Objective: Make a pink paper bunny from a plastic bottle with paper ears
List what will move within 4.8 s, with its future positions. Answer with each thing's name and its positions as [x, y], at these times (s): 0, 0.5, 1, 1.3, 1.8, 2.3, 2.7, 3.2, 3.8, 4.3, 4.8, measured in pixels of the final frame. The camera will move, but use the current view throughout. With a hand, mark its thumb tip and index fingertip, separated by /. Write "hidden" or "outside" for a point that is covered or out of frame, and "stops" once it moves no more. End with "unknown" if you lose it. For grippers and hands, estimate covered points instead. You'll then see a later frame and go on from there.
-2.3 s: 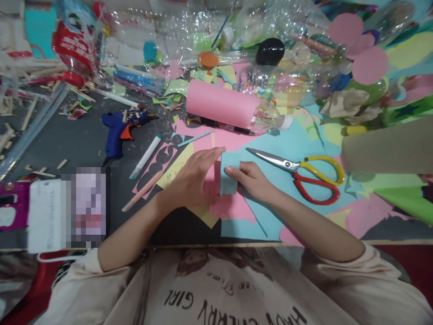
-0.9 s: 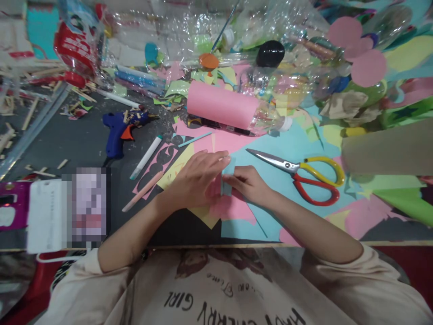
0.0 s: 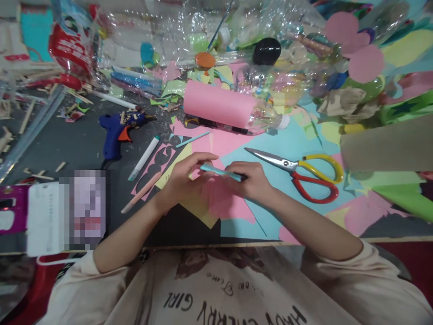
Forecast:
light blue paper piece, rolled into a stick: [221, 172] [228, 169] [227, 165] [229, 166] [233, 157] [232, 155] [233, 154] [238, 147] [237, 146] [235, 148] [229, 155]
blue hot glue gun: [117, 128] [117, 128] [117, 128] [117, 128] [121, 123] [118, 124] [88, 104] [173, 144] [179, 145] stops
left hand: [215, 174]/[217, 160] [217, 177]/[220, 177] [222, 179]/[217, 178] [218, 175]/[216, 175] [135, 140]/[124, 126] [129, 144]/[106, 131] [122, 131]/[94, 115] [174, 158]/[165, 141] [173, 160]/[171, 143] stops
right hand: [221, 176]/[227, 185] [219, 172]/[226, 177] [217, 174]/[226, 176] [223, 171]/[233, 171] [233, 158]/[241, 162] [234, 157]/[241, 161] [232, 157]/[240, 160] [235, 147]/[244, 153] [233, 147]/[243, 152] [231, 150]/[241, 155] [227, 159]/[235, 160]

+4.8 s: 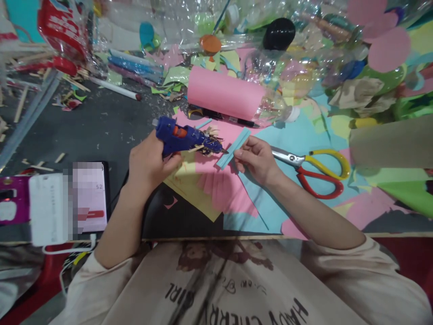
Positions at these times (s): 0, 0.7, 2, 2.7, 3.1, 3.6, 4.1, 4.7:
light blue paper piece, rolled into a stick: [233, 148] [227, 159] [228, 161] [235, 149] [233, 150] [227, 153] stops
blue hot glue gun: [183, 138] [182, 137] [118, 114] [118, 119] stops
left hand: [174, 153]/[174, 138] [174, 154]/[171, 137] [129, 134]/[111, 120] [237, 169]/[231, 140] [230, 165]/[224, 138] [224, 157]/[212, 130] [221, 155]/[217, 154] [221, 153]/[217, 157]
right hand: [233, 152]/[240, 154] [224, 164]/[233, 164] [222, 168]/[234, 166] [234, 152]/[239, 149] [229, 153]/[235, 152] [230, 155]/[234, 155] [230, 153]/[234, 156] [232, 153]/[232, 158]

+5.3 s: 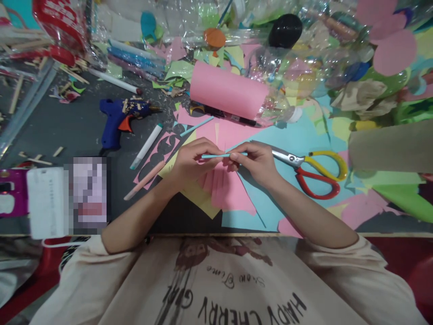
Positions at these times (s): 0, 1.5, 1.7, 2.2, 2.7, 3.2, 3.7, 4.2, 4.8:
light blue paper piece, rolled into a stick: [222, 156] [224, 148] [224, 147] [227, 150] [227, 151] [228, 152] [185, 111] hidden hidden
small pink paper scrap: [206, 131] [206, 131] [206, 131] [206, 131] [206, 131] [206, 131] [206, 131] [206, 147] [192, 121]
left hand: [227, 160]/[224, 158] [217, 151]/[221, 146] [218, 149]/[220, 145] [221, 153]/[222, 148] [221, 153]/[223, 148] [222, 154]/[223, 152] [181, 125]/[183, 124] [212, 165]/[215, 157] [182, 124]/[181, 127]
right hand: [229, 154]/[229, 159] [236, 149]/[230, 147] [237, 147]/[230, 146] [235, 155]/[228, 144] [232, 156]/[226, 150] [234, 152]/[225, 156] [257, 131]/[249, 156] [271, 118]/[251, 160] [265, 119]/[243, 155]

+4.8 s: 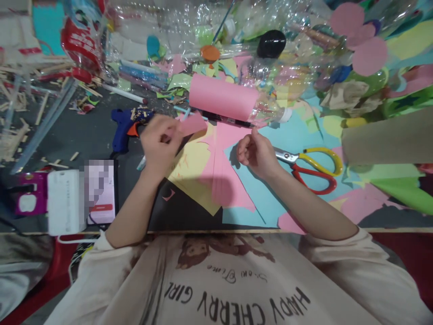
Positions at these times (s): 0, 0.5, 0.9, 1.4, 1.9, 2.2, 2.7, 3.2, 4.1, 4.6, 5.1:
blue hot glue gun: [127, 122] [127, 122] [127, 122] [128, 120] [179, 125] [183, 130] [181, 133] [184, 133] [181, 130] [175, 125] [168, 120]
pink paper ear with rounded end: [226, 162] [240, 146] [247, 136] [260, 132] [263, 132] [262, 133] [259, 135] [259, 136] [256, 138] stops
left hand: [183, 128]/[183, 131] [219, 168]/[230, 164] [161, 122]/[164, 113] [139, 131]/[116, 134] [189, 146]/[175, 124] [184, 147]/[179, 129] [180, 145]/[176, 129] [177, 145]/[177, 130] [178, 141]/[172, 131] [174, 138]/[171, 125] [166, 133]/[162, 121]
right hand: [256, 119]/[240, 154] [248, 152]/[228, 157] [235, 140]/[236, 161] [236, 138]/[232, 160] [238, 137]/[237, 162] [236, 138]/[237, 164] [234, 140]/[235, 166] [233, 141]/[235, 167] [231, 143]/[234, 168] [229, 145]/[234, 170] [229, 147]/[234, 171]

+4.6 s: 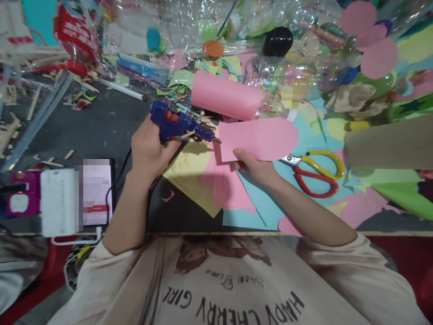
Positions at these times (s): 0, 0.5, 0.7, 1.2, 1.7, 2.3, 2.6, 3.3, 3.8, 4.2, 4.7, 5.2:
light blue paper piece, rolled into a stick: [178, 122] [178, 122] [178, 122] [178, 122] [178, 122] [178, 122] [185, 124] [200, 136] [206, 140] [205, 141] [209, 143] [209, 143]
blue hot glue gun: [176, 124] [168, 118] [167, 118] [167, 117] [94, 98] [111, 118] stops
left hand: [174, 137]/[171, 123] [166, 132]/[162, 119] [166, 132]/[162, 118] [163, 132]/[161, 120] [125, 120]/[95, 99] [174, 123]/[170, 119] [181, 128]/[181, 128] [208, 137]/[203, 128] [211, 145]/[209, 132] [212, 141]/[209, 138] [214, 142]/[211, 139] [216, 144]/[214, 138]

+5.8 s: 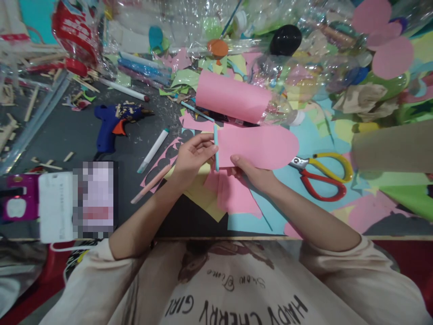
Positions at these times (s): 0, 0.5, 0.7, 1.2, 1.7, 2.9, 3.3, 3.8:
light blue paper piece, rolled into a stick: [216, 146] [217, 149] [217, 150] [216, 150] [217, 150] [223, 143] [215, 124] [225, 156]
pink paper ear with rounded end: [258, 147] [258, 148] [258, 148] [257, 149] [257, 149] [262, 147] [241, 150] [217, 178]
left hand: [222, 147]/[217, 140] [226, 150]/[217, 146] [227, 150]/[216, 149] [226, 149]/[213, 149] [223, 145]/[212, 146] [231, 157]/[217, 162] [208, 141]/[204, 144] [219, 156]/[216, 156]
right hand: [229, 152]/[232, 176] [230, 154]/[232, 175] [229, 156]/[231, 176] [227, 157]/[226, 171] [228, 157]/[226, 169] [232, 151]/[230, 177] [230, 144]/[224, 153] [222, 165]/[227, 163]

